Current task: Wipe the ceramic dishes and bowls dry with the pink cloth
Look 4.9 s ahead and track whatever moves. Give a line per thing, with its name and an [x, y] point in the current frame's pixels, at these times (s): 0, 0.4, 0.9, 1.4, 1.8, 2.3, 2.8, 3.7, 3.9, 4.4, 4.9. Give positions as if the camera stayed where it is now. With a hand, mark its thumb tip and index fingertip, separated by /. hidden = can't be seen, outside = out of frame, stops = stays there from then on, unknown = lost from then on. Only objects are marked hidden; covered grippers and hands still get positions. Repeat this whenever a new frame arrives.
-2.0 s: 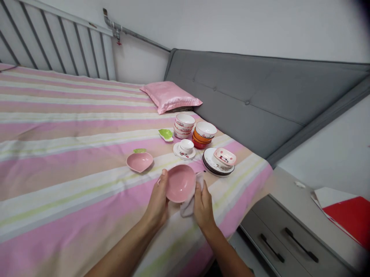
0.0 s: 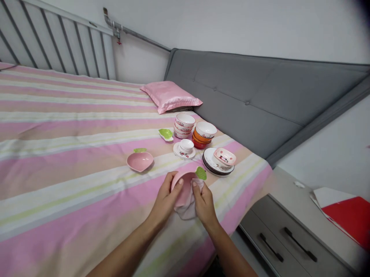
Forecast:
pink peach-shaped bowl with green leaf: [186, 189] [182, 194] [177, 202] [172, 191] [178, 199] [181, 201] [180, 198] [182, 189] [182, 190] [179, 200] [184, 189]
pale pink cloth: [191, 202] [190, 205] [185, 206] [185, 192] [185, 203] [185, 208] [185, 204] [186, 200] [188, 201] [191, 203] [192, 199]
left hand: [183, 179]/[184, 176] [185, 185]/[183, 180] [180, 189]/[181, 187] [174, 180]/[172, 177] [178, 188]/[181, 180] [182, 191]/[182, 188] [182, 179]/[181, 189] [174, 178]/[177, 173] [178, 175]/[181, 174] [184, 191]/[182, 193] [182, 188]/[187, 180]
right hand: [194, 183]/[189, 181] [189, 186]/[187, 188] [186, 192]/[184, 193] [180, 195]/[187, 178] [191, 187]/[187, 180] [189, 188]/[186, 192] [191, 186]/[186, 184] [189, 186]/[186, 184] [192, 184]/[189, 182] [190, 187]/[186, 187] [194, 182]/[192, 182]

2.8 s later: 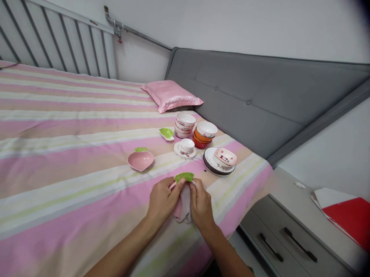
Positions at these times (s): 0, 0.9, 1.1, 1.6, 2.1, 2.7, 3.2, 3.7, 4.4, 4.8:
pink peach-shaped bowl with green leaf: [181, 198] [183, 188] [183, 189] [179, 200] [185, 189] [183, 180] [174, 171] [190, 184] [190, 177] [178, 175]
pale pink cloth: [186, 203] [187, 200] [189, 201] [191, 202] [192, 198] [187, 203] [189, 196] [191, 202] [192, 200] [188, 197]
left hand: [183, 179]/[182, 189] [175, 177]/[178, 173] [179, 174]/[182, 174] [185, 191]/[183, 193] [183, 187]/[188, 179] [180, 179]/[182, 171] [170, 179]/[171, 164] [179, 187]/[192, 177] [178, 180]/[180, 179] [166, 165]/[169, 164]
right hand: [192, 185]/[187, 184] [190, 185]/[187, 184] [193, 183]/[190, 182] [191, 187]/[187, 187] [195, 181]/[193, 182] [189, 186]/[183, 185] [200, 178]/[192, 180] [200, 177]/[194, 173] [207, 175]/[203, 172] [201, 176]/[194, 174]

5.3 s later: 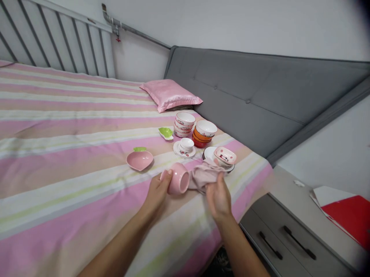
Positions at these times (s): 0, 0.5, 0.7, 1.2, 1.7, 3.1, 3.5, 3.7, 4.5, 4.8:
pink peach-shaped bowl with green leaf: [177, 179] [181, 185] [181, 185] [183, 189] [180, 190] [176, 174] [179, 172] [182, 173] [191, 175] [192, 178]
pale pink cloth: [203, 176] [184, 183] [182, 187] [195, 180] [184, 182] [189, 180] [188, 182] [190, 183] [187, 195] [186, 191]
left hand: [172, 171]/[175, 181] [171, 173]/[172, 190] [173, 175]/[176, 194] [173, 179]/[174, 196] [174, 177]/[174, 197] [159, 167]/[175, 165] [163, 166]/[176, 164] [168, 167]/[181, 165] [187, 182]/[185, 198] [191, 186]/[189, 200]
right hand: [225, 171]/[217, 159] [173, 205]/[172, 181] [181, 199]/[180, 175] [195, 189]/[191, 171] [186, 193]/[179, 177] [186, 192]/[191, 175] [184, 194]/[182, 180] [187, 192]/[186, 179] [190, 196]/[190, 180] [192, 193]/[194, 177]

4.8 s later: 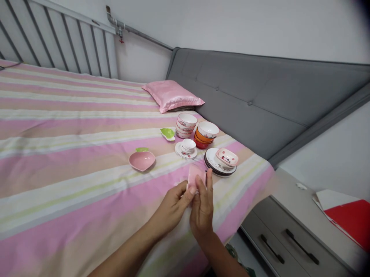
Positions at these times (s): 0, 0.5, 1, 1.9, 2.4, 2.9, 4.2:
pink peach-shaped bowl with green leaf: [196, 179] [201, 191] [199, 188] [189, 183] [185, 180] [187, 186] [184, 187]
pale pink cloth: [189, 192] [186, 186] [195, 199] [199, 194] stops
left hand: [195, 187]/[193, 201] [208, 202]/[203, 213] [201, 189]/[197, 208] [177, 173]/[188, 175] [171, 169]/[181, 171] [180, 174]/[190, 185] [176, 171]/[185, 181]
right hand: [195, 194]/[198, 177] [212, 178]/[214, 164] [204, 181]/[212, 167] [205, 189]/[209, 169] [200, 183]/[206, 177] [202, 181]/[204, 183] [198, 182]/[202, 188]

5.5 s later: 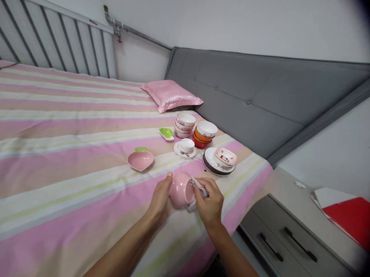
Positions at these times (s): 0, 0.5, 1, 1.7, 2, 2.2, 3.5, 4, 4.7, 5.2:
pink peach-shaped bowl with green leaf: [182, 190] [179, 188] [175, 182] [181, 191] [176, 185] [175, 182] [177, 181] [176, 179] [186, 190] [192, 193]
pale pink cloth: [197, 191] [191, 194] [190, 194] [194, 193] [187, 197] [186, 197] [192, 196] [188, 196] [192, 194] [203, 190]
left hand: [174, 172]/[183, 179] [171, 171]/[179, 180] [167, 168]/[171, 179] [177, 173]/[181, 184] [167, 169]/[171, 179] [164, 168]/[167, 181] [162, 166]/[169, 172] [160, 169]/[168, 171] [186, 181]/[183, 199] [189, 184]/[185, 200]
right hand: [198, 185]/[194, 180] [191, 191]/[185, 188] [195, 189]/[188, 186] [195, 189]/[190, 186] [188, 195]/[181, 191] [188, 196]/[181, 192] [195, 182]/[195, 182] [191, 189]/[188, 189] [193, 188]/[189, 186] [201, 179]/[201, 179]

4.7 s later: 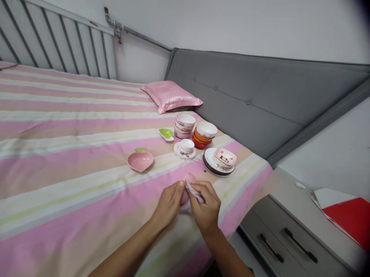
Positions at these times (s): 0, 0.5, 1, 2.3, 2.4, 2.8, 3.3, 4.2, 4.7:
pink peach-shaped bowl with green leaf: [186, 191] [192, 194] [191, 193] [181, 176] [184, 177] [191, 178] [193, 190] [190, 186] [189, 176]
pale pink cloth: [192, 195] [203, 190] [205, 193] [186, 200] [186, 200] [192, 198] [199, 194] [198, 208] [194, 204]
left hand: [185, 181]/[183, 199] [189, 184]/[185, 201] [183, 180]/[181, 198] [167, 171]/[177, 173] [174, 173]/[183, 177] [193, 187]/[192, 195] [198, 194]/[190, 206] [198, 211]/[200, 202] [194, 191]/[183, 166]
right hand: [193, 188]/[188, 186] [201, 179]/[201, 179] [204, 177]/[202, 173] [192, 192]/[184, 187] [192, 192]/[185, 187] [196, 189]/[191, 183] [200, 183]/[198, 179] [200, 182]/[198, 187] [198, 183]/[193, 175]

